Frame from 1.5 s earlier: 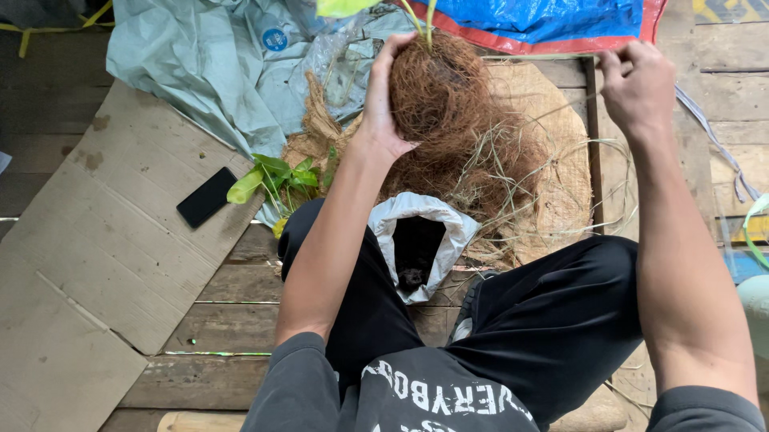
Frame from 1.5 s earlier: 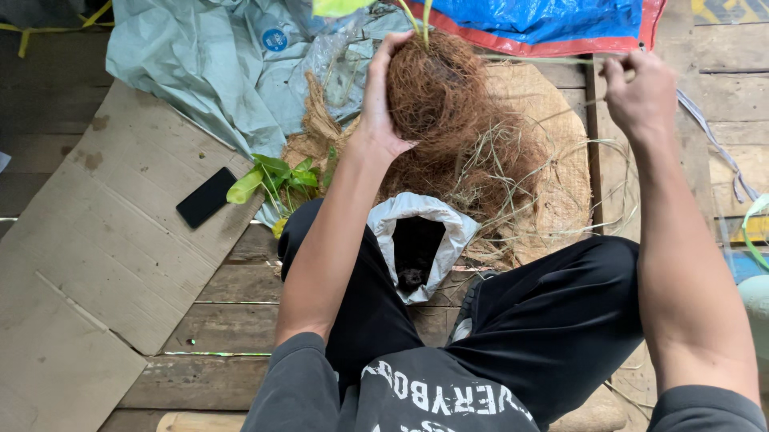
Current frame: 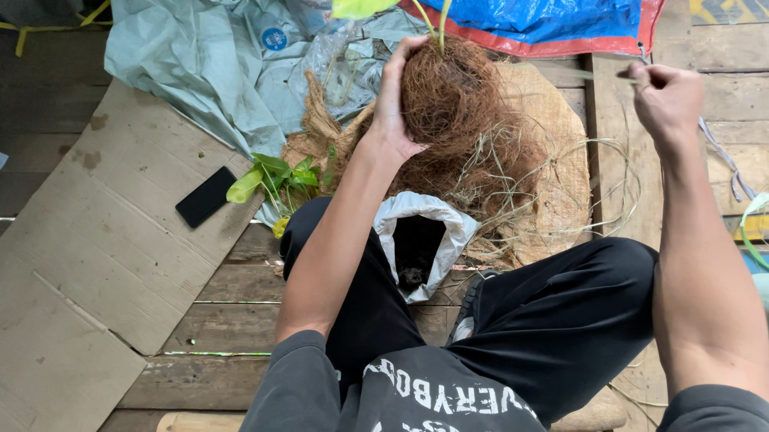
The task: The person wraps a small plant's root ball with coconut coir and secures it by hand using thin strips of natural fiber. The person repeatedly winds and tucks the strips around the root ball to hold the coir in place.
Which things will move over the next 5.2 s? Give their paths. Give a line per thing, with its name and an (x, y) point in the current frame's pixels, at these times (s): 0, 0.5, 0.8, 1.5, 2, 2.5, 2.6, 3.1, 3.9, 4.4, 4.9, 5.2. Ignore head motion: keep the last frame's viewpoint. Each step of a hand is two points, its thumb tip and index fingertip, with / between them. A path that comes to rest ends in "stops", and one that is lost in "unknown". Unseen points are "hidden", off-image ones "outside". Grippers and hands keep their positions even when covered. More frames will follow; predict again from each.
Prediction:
plant with coir-wrapped root ball: (445, 89) (453, 97) (464, 107) (463, 107) (461, 106) (472, 107) (469, 104) (463, 108) (465, 112) (466, 108) (461, 102) (453, 92)
thin pale green fiber strip: (589, 76) (603, 144) (533, 93) (551, 125) (561, 48) (526, 157) (517, 164) (530, 155) (529, 153) (539, 152) stops
left hand: (419, 38)/(454, 55) (431, 43)/(466, 65) (443, 53)/(473, 73) (445, 54)/(472, 76) (440, 52)/(469, 72) (456, 52)/(484, 73) (451, 52)/(480, 71) (449, 50)/(477, 72) (453, 56)/(483, 75) (451, 53)/(479, 67) (435, 51)/(470, 61) (421, 46)/(462, 53)
right hand: (635, 69)/(628, 71) (550, 121)/(563, 61) (526, 72)/(512, 71) (534, 58)/(532, 70) (585, 31)/(582, 50) (501, 70)/(495, 67) (504, 64)/(508, 69) (512, 80)/(522, 83) (507, 78)/(510, 74) (520, 94)/(511, 79) (537, 110)/(533, 98) (551, 97)/(552, 92)

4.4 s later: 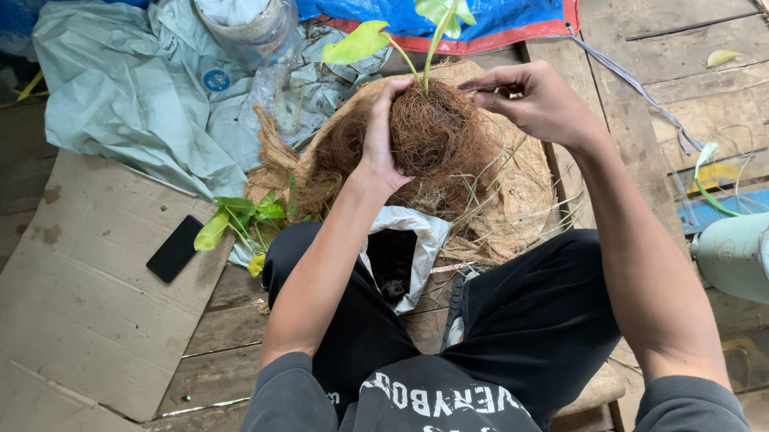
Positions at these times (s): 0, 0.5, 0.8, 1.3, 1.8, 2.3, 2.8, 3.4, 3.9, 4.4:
plant with coir-wrapped root ball: (429, 126) (424, 122) (414, 115) (407, 108) (404, 108) (406, 110) (407, 111) (400, 105) stops
thin pale green fiber strip: (505, 154) (502, 153) (507, 152) (495, 161) (501, 152) (500, 155) (483, 137) (477, 135) (498, 157) (500, 98)
left hand: (405, 80)/(433, 88) (390, 81)/(424, 84) (377, 78)/(415, 78) (361, 75)/(396, 72) (361, 73)/(399, 71) (365, 77)/(400, 74) (367, 78)/(402, 77) (356, 79)/(391, 75) stops
right hand: (476, 105)/(465, 92) (494, 116)/(489, 105) (505, 102)/(505, 97) (489, 137)/(491, 71) (506, 100)/(505, 101) (499, 114)/(497, 105) (498, 123)/(496, 113) (491, 121)/(477, 99) (511, 85)/(477, 81) (496, 107)/(485, 100)

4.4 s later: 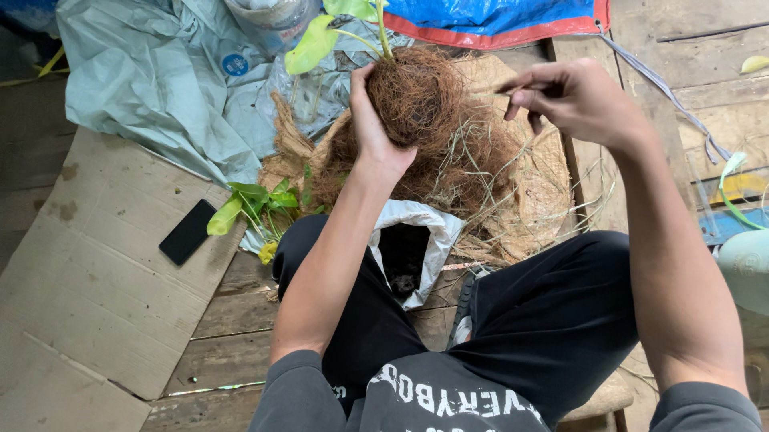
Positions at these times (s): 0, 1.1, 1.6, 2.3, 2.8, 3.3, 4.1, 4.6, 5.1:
plant with coir-wrapped root ball: (412, 96) (437, 98) (460, 93) (457, 91) (454, 88) (443, 80) (450, 102) (446, 128) (460, 127)
thin pale green fiber strip: (519, 91) (423, 108) (454, 86) (445, 115) (430, 110) (460, 93) (470, 125) (469, 147) (489, 135)
left hand: (368, 63)/(405, 61) (386, 79)/(417, 72) (427, 97)/(417, 62) (407, 95)/(432, 82) (450, 103)/(412, 72) (444, 94)/(407, 47) (447, 137)/(424, 80) (444, 163)/(428, 111) (454, 160)/(427, 102)
right hand: (514, 101)/(502, 93) (445, 110)/(458, 97) (481, 86)/(494, 89) (471, 111)/(485, 100) (473, 109)/(477, 98) (481, 84)/(501, 71) (487, 108)/(491, 76) (484, 125)/(493, 69) (511, 81)/(525, 60)

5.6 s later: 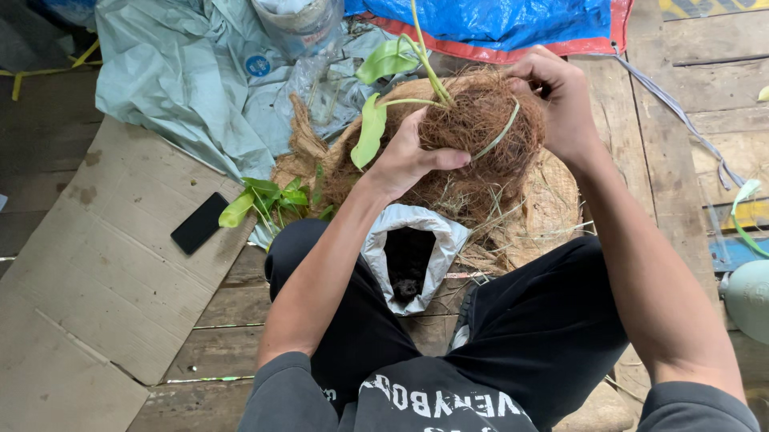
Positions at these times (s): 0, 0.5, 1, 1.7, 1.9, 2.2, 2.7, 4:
plant with coir-wrapped root ball: (477, 122) (473, 104) (439, 86) (409, 134) (414, 136) (428, 147) (452, 180) (419, 119)
thin pale green fiber strip: (500, 136) (491, 106) (452, 74) (441, 139) (448, 144) (453, 164) (473, 191) (439, 121)
left hand: (463, 153)/(438, 105) (458, 134)/(432, 99) (428, 104)/(424, 83) (417, 159)/(394, 108) (426, 163)/(406, 104) (441, 173)/(423, 105) (442, 216)/(456, 140) (415, 136)/(410, 91)
right hand: (505, 88)/(512, 87) (480, 119)/(476, 87) (467, 142)/(468, 152) (459, 176)/(456, 164) (467, 168)/(465, 155) (476, 156)/(483, 149) (493, 125)/(492, 120) (486, 112)/(483, 135)

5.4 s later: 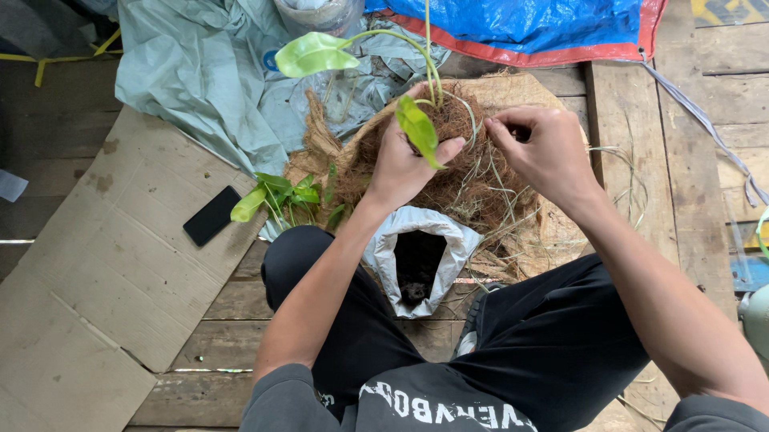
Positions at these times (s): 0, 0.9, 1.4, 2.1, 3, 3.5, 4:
plant with coir-wrapped root ball: (449, 132) (474, 119) (484, 121) (451, 150) (462, 146) (434, 113) (441, 111)
thin pale green fiber strip: (472, 130) (496, 164) (487, 171) (453, 204) (437, 145) (457, 106) (459, 102)
left hand: (462, 143)/(439, 84) (443, 127)/(430, 85) (450, 146)/(442, 98) (441, 176)/(452, 127) (480, 171)/(455, 114) (453, 121)/(436, 93) (457, 112)/(436, 92)
right hand: (491, 124)/(491, 120) (507, 114)/(501, 135) (526, 109)/(491, 120) (501, 138)/(516, 151) (497, 119)/(508, 111) (475, 137)/(479, 132) (467, 158)/(469, 147)

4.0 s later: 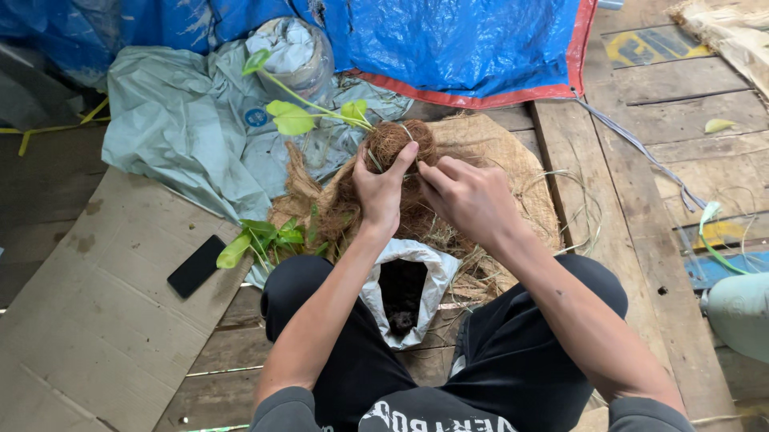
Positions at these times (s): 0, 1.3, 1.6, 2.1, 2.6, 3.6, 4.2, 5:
plant with coir-wrapped root ball: (398, 146) (416, 133) (416, 136) (427, 135) (420, 136) (388, 124) (363, 135) (408, 160)
thin pale green fiber strip: (411, 138) (445, 190) (442, 174) (444, 170) (436, 169) (412, 166) (382, 165) (407, 154)
left hand: (411, 146)/(393, 132) (442, 146)/(394, 118) (438, 146)/(398, 121) (443, 142)/(415, 119) (428, 141)/(409, 121) (403, 135)/(373, 110) (365, 135)/(358, 123) (412, 166)/(408, 141)
right hand: (422, 183)/(423, 173) (445, 173)/(437, 185) (443, 186)/(445, 192) (444, 186)/(447, 189) (442, 191)/(453, 184) (422, 191)/(430, 187) (392, 191)/(404, 195) (431, 180)/(425, 164)

